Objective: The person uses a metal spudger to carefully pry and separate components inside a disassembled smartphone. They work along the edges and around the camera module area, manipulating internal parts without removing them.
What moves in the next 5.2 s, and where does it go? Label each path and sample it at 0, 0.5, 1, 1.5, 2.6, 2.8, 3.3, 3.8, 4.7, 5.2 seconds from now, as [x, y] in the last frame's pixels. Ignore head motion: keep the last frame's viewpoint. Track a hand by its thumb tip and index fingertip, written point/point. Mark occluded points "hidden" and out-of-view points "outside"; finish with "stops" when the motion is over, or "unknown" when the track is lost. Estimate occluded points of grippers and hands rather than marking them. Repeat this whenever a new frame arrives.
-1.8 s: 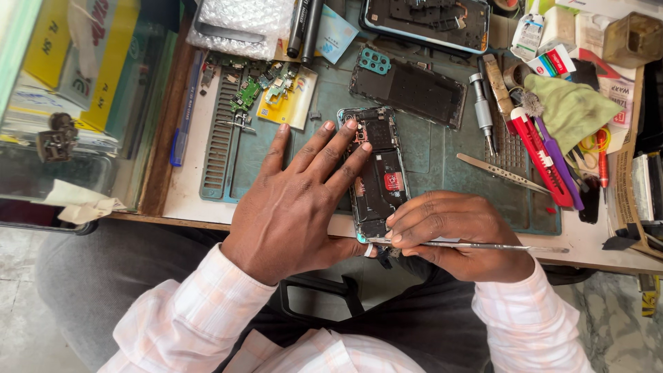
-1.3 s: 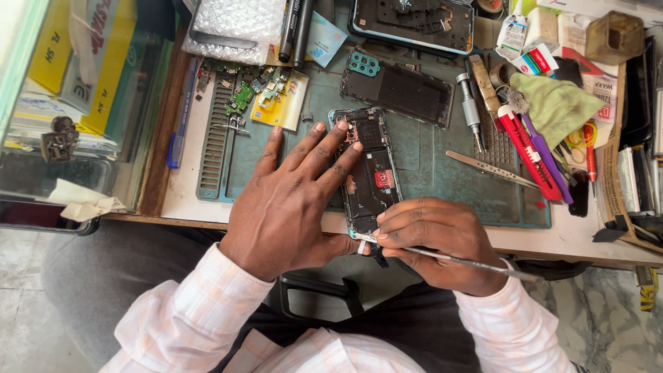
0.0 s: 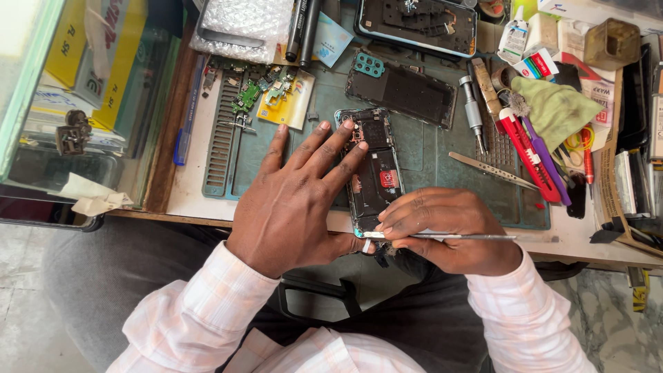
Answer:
long metal spudger: [445, 236] [451, 254] [455, 254] [450, 264] [452, 261] [451, 266] [451, 270] [453, 254] [453, 256] [450, 260]
left hand: [363, 246]/[359, 140] [367, 250]/[359, 140] [361, 247]/[357, 140] [364, 247]/[358, 140] [363, 246]/[360, 138] [362, 246]/[359, 139] [360, 243]/[361, 138] [364, 247]/[362, 141] [359, 233]/[352, 226] [344, 236]/[349, 222]
right hand: [394, 249]/[391, 233] [385, 251]/[386, 237] [386, 250]/[390, 240] [381, 251]/[387, 239] [382, 251]/[389, 241] [381, 255]/[387, 242] [378, 255]/[384, 240] [383, 248]/[388, 235] [391, 235]/[394, 225] [384, 238]/[390, 230]

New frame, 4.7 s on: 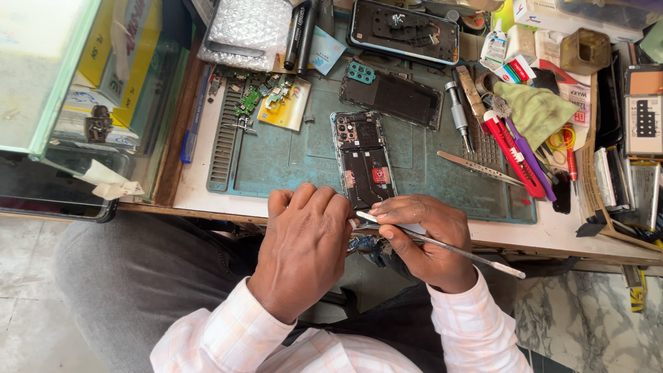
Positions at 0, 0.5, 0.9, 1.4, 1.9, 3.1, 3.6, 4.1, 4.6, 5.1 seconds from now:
long metal spudger: [439, 243] [437, 248] [437, 249] [438, 248] [440, 245] [440, 249] [449, 248] [447, 243] [460, 243] [469, 244]
left hand: [351, 224]/[345, 218] [338, 229]/[342, 214] [343, 223]/[345, 207] [332, 219]/[343, 201] [331, 222]/[339, 210] [351, 223]/[342, 204] [325, 221]/[317, 203] [313, 261]/[331, 253] [312, 203]/[330, 186] [332, 196]/[366, 151]
right hand: [381, 226]/[384, 217] [375, 229]/[380, 222] [376, 231]/[380, 224] [377, 230]/[379, 223] [381, 229]/[384, 219] [376, 234]/[382, 225] [380, 232]/[386, 224] [388, 229]/[389, 220] [405, 220]/[408, 214] [414, 220]/[418, 213]

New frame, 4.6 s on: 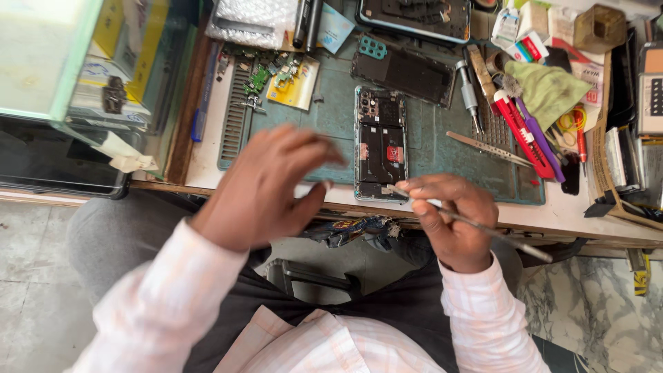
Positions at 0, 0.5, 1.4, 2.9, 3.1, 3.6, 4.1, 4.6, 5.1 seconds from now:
opened smartphone with red battery sticker: [381, 144] [380, 143] [388, 139] stops
long metal spudger: [468, 222] [477, 223] [502, 199] [455, 259] [483, 238] [489, 239] [482, 226] [476, 248] [489, 242]
left hand: [321, 182]/[340, 164] [340, 176]/[375, 131] [381, 185]/[381, 134] [386, 183]/[377, 102] stops
right hand: [413, 200]/[417, 193] [422, 200]/[426, 193] [447, 183]/[448, 173] [418, 220]/[424, 212] [428, 210]/[436, 207] [427, 212]/[433, 207] [422, 211]/[436, 209] [422, 216]/[436, 209] [428, 215]/[435, 208]

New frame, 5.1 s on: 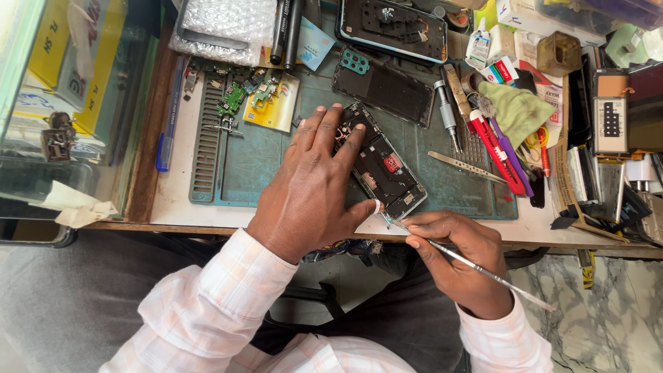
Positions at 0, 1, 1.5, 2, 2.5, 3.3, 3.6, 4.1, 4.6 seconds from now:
long metal spudger: [471, 265] [441, 172] [407, 146] [415, 143] [407, 147] [464, 162] [387, 237] [427, 240] [425, 255]
right hand: [410, 239]/[418, 231] [396, 210]/[402, 205] [379, 199]/[392, 195] [388, 191]/[401, 195] [383, 198]/[394, 196] [433, 201]/[412, 199] [395, 229]/[402, 215] [416, 238]/[426, 230] [400, 250]/[402, 237]

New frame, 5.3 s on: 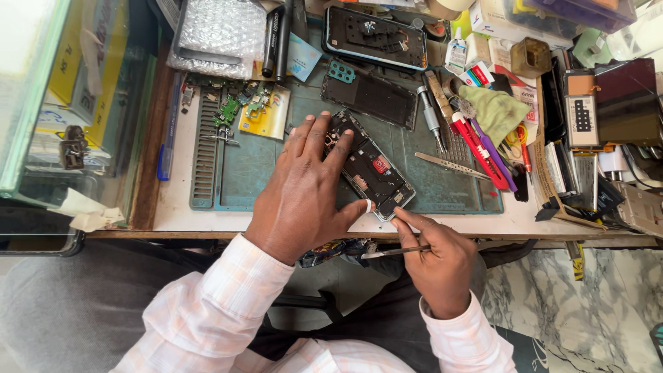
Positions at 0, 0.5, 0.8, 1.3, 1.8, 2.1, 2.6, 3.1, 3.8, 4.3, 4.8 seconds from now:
long metal spudger: [402, 250] [450, 232] [504, 220] [556, 254] [421, 265] [420, 276] [425, 257] [420, 269] [427, 295] [432, 298] [491, 231]
right hand: [397, 223]/[403, 205] [435, 207]/[445, 202] [487, 202]/[494, 198] [527, 223]/[521, 232] [393, 248]/[390, 227] [388, 266]/[381, 252] [388, 243]/[398, 212] [387, 259]/[388, 228] [398, 283]/[381, 291] [381, 308]/[393, 299] [484, 235]/[444, 244]

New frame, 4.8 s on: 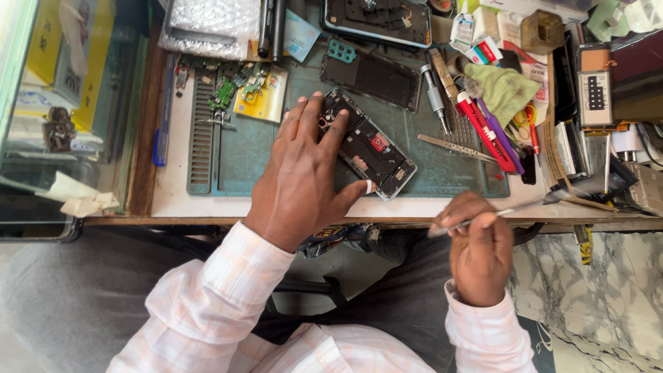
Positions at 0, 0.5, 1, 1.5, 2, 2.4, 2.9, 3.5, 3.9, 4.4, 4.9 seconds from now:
long metal spudger: [497, 213] [450, 242] [448, 249] [445, 240] [435, 235] [434, 236] [443, 235] [437, 235] [429, 231] [439, 223] [441, 213]
left hand: [364, 187]/[340, 110] [349, 181]/[333, 106] [349, 181]/[327, 103] stops
right hand: [489, 217]/[448, 227] [407, 225]/[411, 209] [406, 224]/[407, 215] [403, 217]/[410, 219] [399, 214]/[406, 212] [398, 212]/[397, 201] [403, 214]/[403, 208] [393, 210]/[399, 207] [387, 205]/[394, 201] [396, 207]/[400, 201] [389, 199]/[396, 194]

